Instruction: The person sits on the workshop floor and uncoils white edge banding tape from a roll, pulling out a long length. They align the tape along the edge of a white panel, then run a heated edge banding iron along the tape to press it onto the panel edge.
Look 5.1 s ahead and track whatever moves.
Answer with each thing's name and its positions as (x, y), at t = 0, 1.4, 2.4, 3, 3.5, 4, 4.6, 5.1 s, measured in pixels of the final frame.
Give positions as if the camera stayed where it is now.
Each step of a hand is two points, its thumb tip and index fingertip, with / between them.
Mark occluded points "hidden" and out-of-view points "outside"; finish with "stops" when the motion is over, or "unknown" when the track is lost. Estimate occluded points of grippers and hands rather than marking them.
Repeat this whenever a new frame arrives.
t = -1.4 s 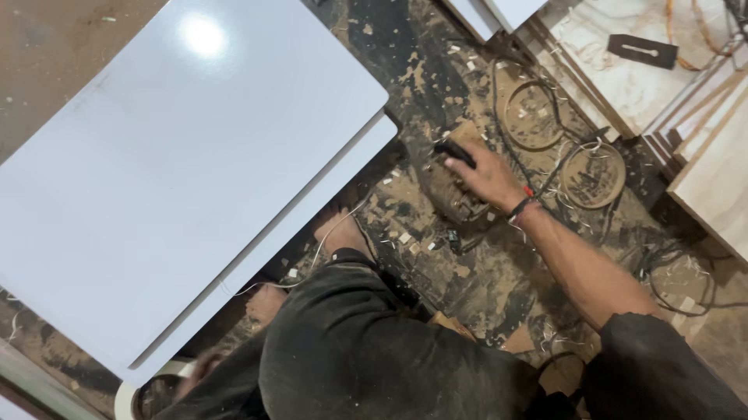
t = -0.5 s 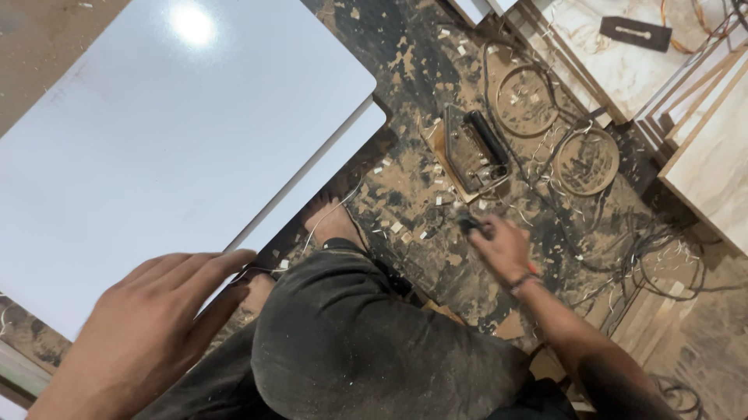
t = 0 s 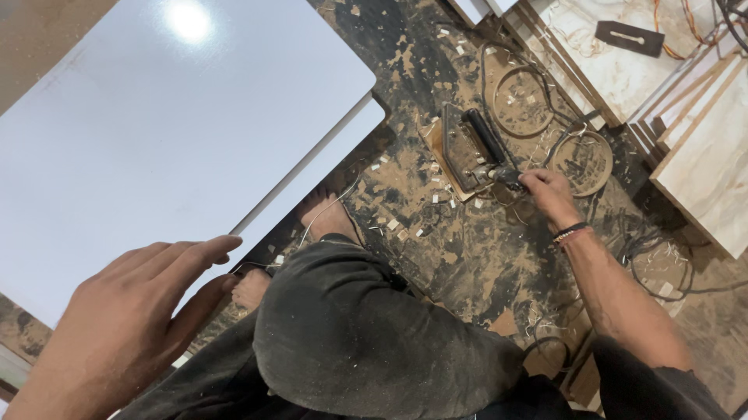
large glossy white panels: (175, 146) (146, 137) (114, 133) stops
thin white trimming scrap: (319, 215) (319, 215) (290, 232) (215, 237) (231, 192) (286, 123) (199, 66) (106, 7)
roll of white edge banding tape: (142, 392) (142, 392) (142, 392) (142, 392) (142, 392) (142, 403) (156, 400) outside
left hand: (220, 293)/(219, 250) (134, 277)/(168, 272) (236, 243)/(218, 228) (233, 258)/(268, 269) (230, 261)/(249, 256) (221, 347)/(190, 360) (216, 344)/(202, 347) outside
right hand: (519, 171)/(515, 174) (307, 104)/(310, 114) (303, 225)/(301, 222) (216, 202)/(214, 207) (210, 78)/(216, 94) (266, 84)/(273, 86) (250, 159)/(245, 153) (95, 348)/(54, 342)

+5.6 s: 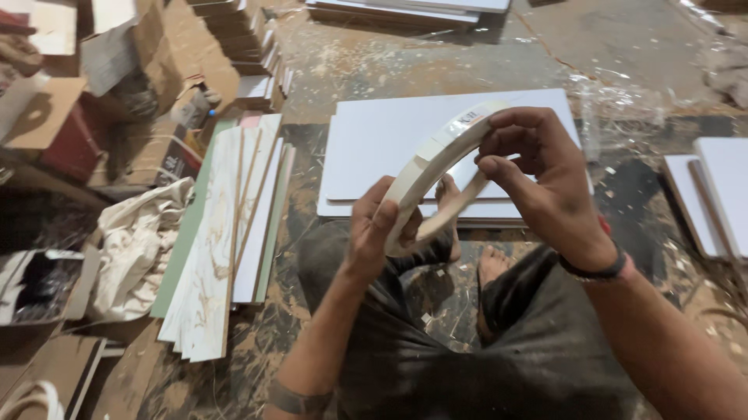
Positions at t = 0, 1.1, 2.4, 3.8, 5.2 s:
roll of white edge banding tape: (444, 175) (479, 217) (440, 234) (446, 240) (455, 202)
left hand: (390, 199)/(418, 195) (463, 244)/(478, 247) (465, 256)/(466, 261) (472, 265)/(467, 267) (446, 260)/(446, 243)
right hand: (484, 165)/(497, 125) (477, 242)/(486, 221) (474, 254)/(482, 236) (482, 261)/(483, 247) (488, 229)/(501, 178)

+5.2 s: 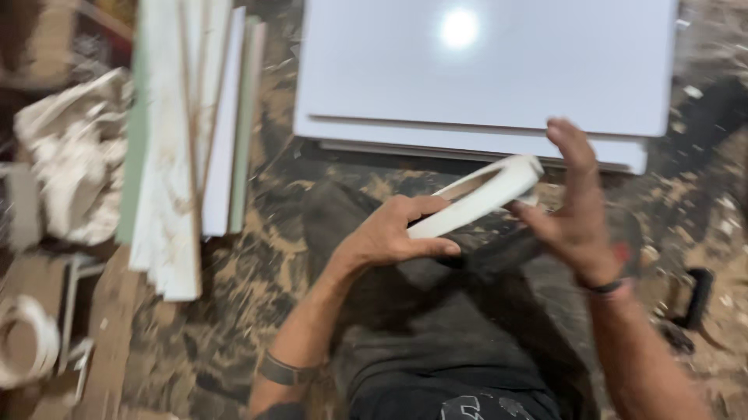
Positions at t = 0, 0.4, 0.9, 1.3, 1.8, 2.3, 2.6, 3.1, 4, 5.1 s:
roll of white edge banding tape: (477, 196) (275, 270) (324, 309) (329, 299) (325, 314) (315, 312) (335, 303) (353, 293) (371, 298) (419, 274)
left hand: (449, 249)/(452, 218) (197, 342)/(185, 308) outside (157, 395)/(144, 369) (201, 373)/(197, 388) (146, 397)/(135, 365) (283, 336)/(283, 313) (289, 329)/(289, 312) outside (251, 327)/(257, 316)
right hand: (513, 204)/(550, 140) (343, 273)/(326, 247) (392, 297)/(372, 278) (362, 310)/(357, 287) (358, 341)/(349, 302) (357, 329)/(341, 315) (368, 310)/(363, 293) (397, 296)/(385, 284) (401, 316)/(390, 300) (466, 289)/(450, 263)

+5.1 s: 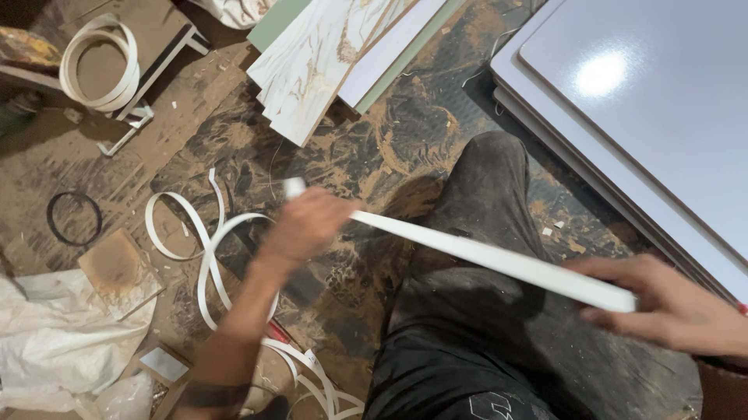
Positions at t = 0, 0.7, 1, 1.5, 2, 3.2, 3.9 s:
roll of white edge banding tape: (549, 278) (530, 264) (551, 275) (533, 282) (533, 276) (528, 268) (570, 254)
left hand: (343, 209)/(358, 205) (356, 236)/(355, 191) (400, 222)/(419, 212) (92, 221)/(90, 204) (480, 298)/(501, 253) (457, 262)/(472, 232) (433, 263)/(446, 249)
right hand: (579, 320)/(564, 285) (579, 306)/(554, 268) (586, 326)/(565, 290) (572, 339)/(546, 290) (540, 319)/(530, 268) (577, 309)/(557, 296) (655, 295)/(616, 266)

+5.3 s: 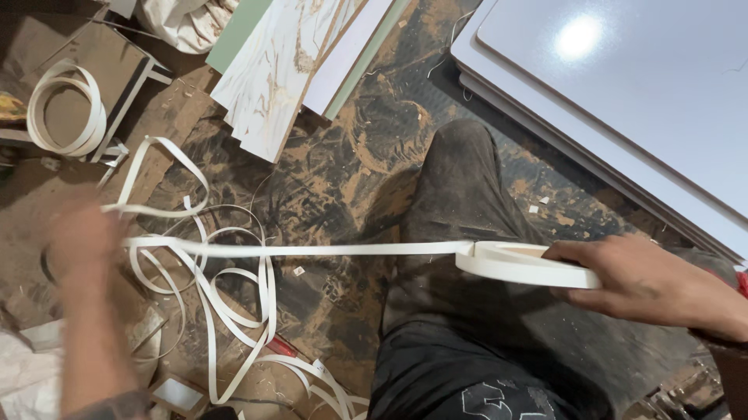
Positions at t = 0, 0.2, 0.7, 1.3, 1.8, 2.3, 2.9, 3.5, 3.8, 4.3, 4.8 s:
roll of white edge banding tape: (528, 264) (541, 258) (532, 265) (538, 272) (518, 271) (550, 275) (508, 269) (527, 275) (539, 282) (514, 275) (528, 273)
left hand: (134, 211)/(120, 192) (416, 274)/(425, 216) (223, 218)/(223, 201) (443, 288)/(452, 227) (315, 235)/(317, 226) (200, 200)/(194, 181) (466, 283)/(481, 258) (65, 241)/(72, 235) (226, 209)/(224, 185) (425, 269)/(434, 253) (77, 239)/(81, 235)
right hand: (571, 298)/(553, 261) (578, 298)/(560, 268) (571, 321)/(554, 291) (552, 317)/(532, 272) (556, 320)/(533, 282) (584, 324)/(561, 281) (538, 317)/(516, 268) (559, 327)/(534, 286) (559, 331)/(532, 283) (544, 322)/(518, 271) (561, 327)/(534, 284)

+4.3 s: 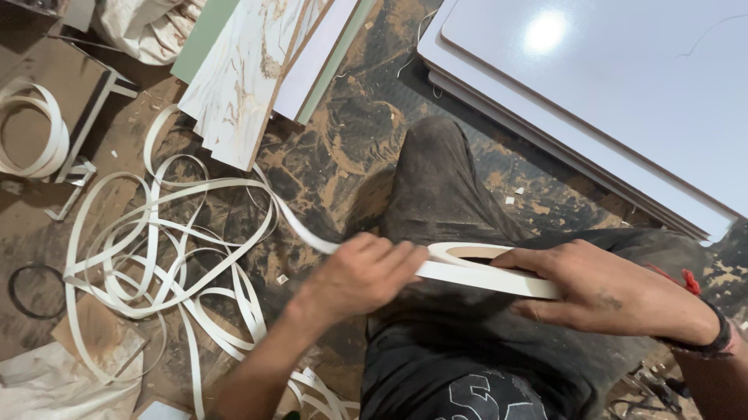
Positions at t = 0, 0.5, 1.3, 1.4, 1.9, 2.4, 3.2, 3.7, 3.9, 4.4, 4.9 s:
roll of white edge banding tape: (491, 266) (505, 263) (514, 269) (517, 271) (456, 268) (478, 258) (486, 259) (474, 260) (483, 268) (505, 262) (485, 264)
left hand: (404, 267)/(411, 250) (42, 264)/(47, 259) (306, 228)/(319, 213) (233, 211)/(242, 197) (367, 282)/(366, 216) (84, 220)/(93, 213) (425, 255)/(435, 236) (158, 210)/(169, 202) (15, 246)/(16, 236) (412, 273)/(417, 229) (167, 215)/(170, 213)
right hand: (522, 310)/(496, 262) (539, 314)/(512, 274) (533, 333)/(516, 275) (533, 323)/(514, 273) (484, 312)/(454, 274) (517, 304)/(493, 276) (503, 315)/(487, 260) (508, 314)/(478, 273) (527, 314)/(494, 284) (510, 306)/(491, 264) (527, 310)/(498, 273)

